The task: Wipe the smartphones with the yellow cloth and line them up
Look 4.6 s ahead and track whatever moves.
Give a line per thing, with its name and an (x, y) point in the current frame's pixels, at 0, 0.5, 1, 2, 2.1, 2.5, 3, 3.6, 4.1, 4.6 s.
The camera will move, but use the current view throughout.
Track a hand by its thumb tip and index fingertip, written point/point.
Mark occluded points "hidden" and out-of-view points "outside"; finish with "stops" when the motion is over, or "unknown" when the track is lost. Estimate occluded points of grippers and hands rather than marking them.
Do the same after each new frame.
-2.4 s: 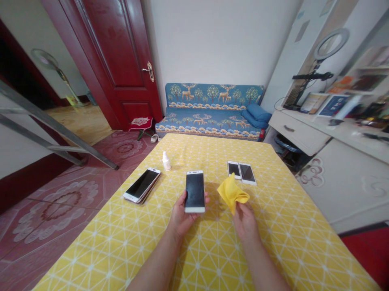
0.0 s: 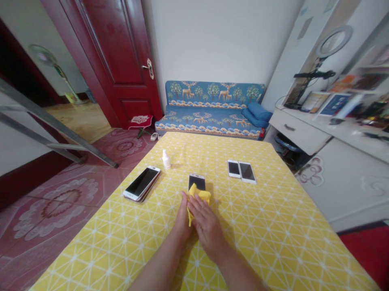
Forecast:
yellow cloth: (198, 198) (203, 205) (199, 196) (188, 209) (186, 209) (190, 204) (197, 206) (205, 256) stops
white smartphone: (196, 188) (196, 194) (199, 198) (171, 194) (167, 192) (178, 194) (186, 197) (196, 196) (235, 185) (263, 175)
left hand: (187, 193)/(203, 196) (193, 193)/(197, 191) (196, 197)/(209, 193) (167, 189)/(181, 182) (163, 188)/(178, 183) (174, 188)/(189, 187) (181, 189)/(194, 188) (193, 192)/(195, 186) (207, 201)/(205, 187) (207, 200)/(210, 194)
right hand: (197, 217)/(188, 201) (206, 214)/(202, 197) (196, 217)/(188, 201) (188, 231)/(178, 225) (189, 233)/(181, 237) (193, 221)/(193, 206) (199, 213)/(200, 207) (195, 218)/(199, 201) (247, 191)/(246, 187) (273, 179)/(274, 176)

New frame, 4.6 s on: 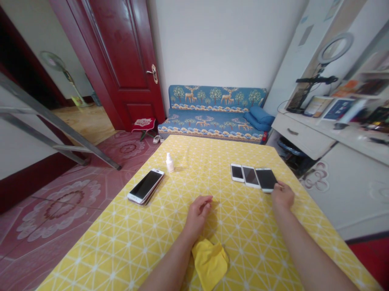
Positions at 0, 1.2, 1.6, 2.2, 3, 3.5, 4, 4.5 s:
yellow cloth: (210, 261) (210, 233) (217, 210) (211, 211) (213, 216) (218, 209) stops
small white spray bottle: (170, 163) (170, 163) (170, 163) (170, 163) (170, 163) (170, 163) (179, 161) (194, 192)
left hand: (211, 204)/(213, 198) (193, 192)/(197, 188) (210, 202)/(214, 202) (210, 205)/(213, 200) (211, 206)/(215, 200) (172, 170)/(164, 159) (180, 168)/(179, 160) (189, 178)/(195, 182)
right hand: (277, 184)/(278, 181) (213, 227)/(214, 226) (219, 212)/(222, 210) (227, 209)/(218, 198) (218, 210)/(213, 202) (220, 205)/(218, 195) stops

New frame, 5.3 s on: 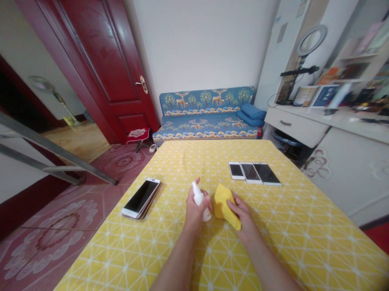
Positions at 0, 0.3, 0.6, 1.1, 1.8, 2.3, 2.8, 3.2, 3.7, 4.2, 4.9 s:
small white spray bottle: (201, 200) (197, 210) (200, 206) (200, 213) (211, 202) (219, 209) (219, 208) (216, 207) (208, 200) (168, 165) (171, 167)
left hand: (210, 196)/(198, 179) (196, 195)/(207, 188) (199, 194)/(204, 188) (201, 202)/(203, 191) (219, 208)/(208, 188) (226, 215)/(224, 198) (225, 214)/(224, 199) (223, 212)/(220, 196) (216, 205)/(208, 186) (175, 167)/(165, 156) (178, 168)/(168, 155)
right hand: (227, 200)/(225, 192) (226, 202)/(224, 192) (228, 201)/(228, 192) (228, 201)/(227, 192) (229, 202)/(229, 191) (229, 204)/(229, 191) (234, 201)/(233, 189) (230, 204)/(228, 191) (230, 201)/(232, 189) (227, 201)/(228, 190) (227, 203)/(228, 189)

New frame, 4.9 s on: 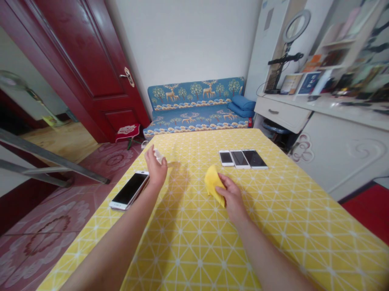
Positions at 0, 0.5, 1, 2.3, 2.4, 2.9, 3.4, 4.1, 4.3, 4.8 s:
yellow cloth: (215, 184) (209, 190) (206, 190) (204, 193) (204, 193) (202, 191) (209, 190) (209, 191) (209, 191) (220, 183)
white smartphone with rose-gold back: (129, 189) (129, 189) (129, 189) (129, 189) (129, 189) (129, 189) (129, 189) (131, 187) (139, 178) (195, 190)
left hand: (167, 158)/(156, 145) (205, 183)/(206, 182) (201, 185)/(194, 174) (200, 184)/(194, 187) (199, 183)/(193, 187) (193, 181)/(194, 186) (144, 180)/(128, 177) (147, 188)/(128, 179) (160, 176)/(139, 168) (193, 186)/(204, 183)
right hand: (216, 187)/(217, 174) (216, 186)/(216, 173) (214, 187)/(217, 173) (205, 193)/(207, 185) (206, 191)/(206, 186) (205, 192)/(203, 189) (212, 185)/(212, 184) (211, 186)/(211, 185) (211, 186)/(210, 185) (221, 182)/(222, 179)

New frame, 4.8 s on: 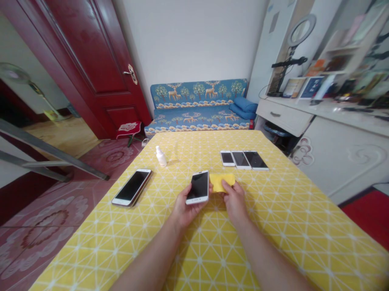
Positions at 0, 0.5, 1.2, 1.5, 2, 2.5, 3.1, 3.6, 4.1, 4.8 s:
yellow cloth: (221, 182) (194, 200) (216, 177) (196, 200) (229, 172) (228, 173) (209, 186) (191, 196) (209, 195) (233, 183)
white smartphone with rose-gold back: (198, 187) (193, 181) (211, 201) (199, 186) (217, 199) (209, 194) (196, 185) (186, 183) (191, 180) (211, 197)
left hand: (194, 184)/(205, 182) (184, 181)/(206, 187) (201, 188)/(220, 200) (182, 181)/(206, 198) (212, 198)/(219, 192) (199, 186)/(219, 193) (189, 182)/(201, 180) (182, 181)/(198, 180) (192, 182)/(195, 182) (209, 194)/(215, 189)
right hand: (222, 181)/(224, 178) (203, 206)/(190, 200) (221, 187)/(214, 174) (203, 208)/(189, 202) (233, 179)/(225, 173) (228, 180)/(223, 183) (211, 191)/(206, 188) (195, 205)/(186, 202) (214, 201)/(204, 197) (224, 185)/(227, 180)

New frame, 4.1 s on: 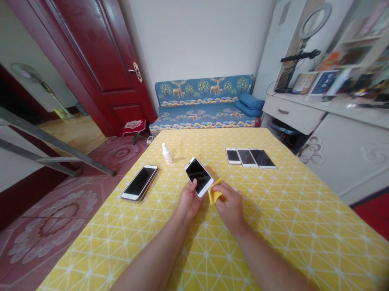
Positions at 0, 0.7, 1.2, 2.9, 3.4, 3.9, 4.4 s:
yellow cloth: (215, 192) (240, 181) (197, 192) (207, 228) stops
white smartphone with rose-gold back: (199, 176) (219, 194) (209, 181) (273, 195) (278, 188) (279, 183) (282, 184)
left hand: (198, 179)/(201, 178) (216, 191)/(221, 186) (196, 177)/(217, 186) (214, 189)/(217, 184) (213, 189)/(217, 185) (214, 190)/(218, 185) (210, 183)/(213, 178)
right hand: (220, 198)/(211, 193) (230, 182)/(234, 178) (204, 202)/(193, 193) (285, 199)/(284, 190) (272, 198)/(276, 186) (268, 189)/(274, 181) (216, 205)/(219, 199)

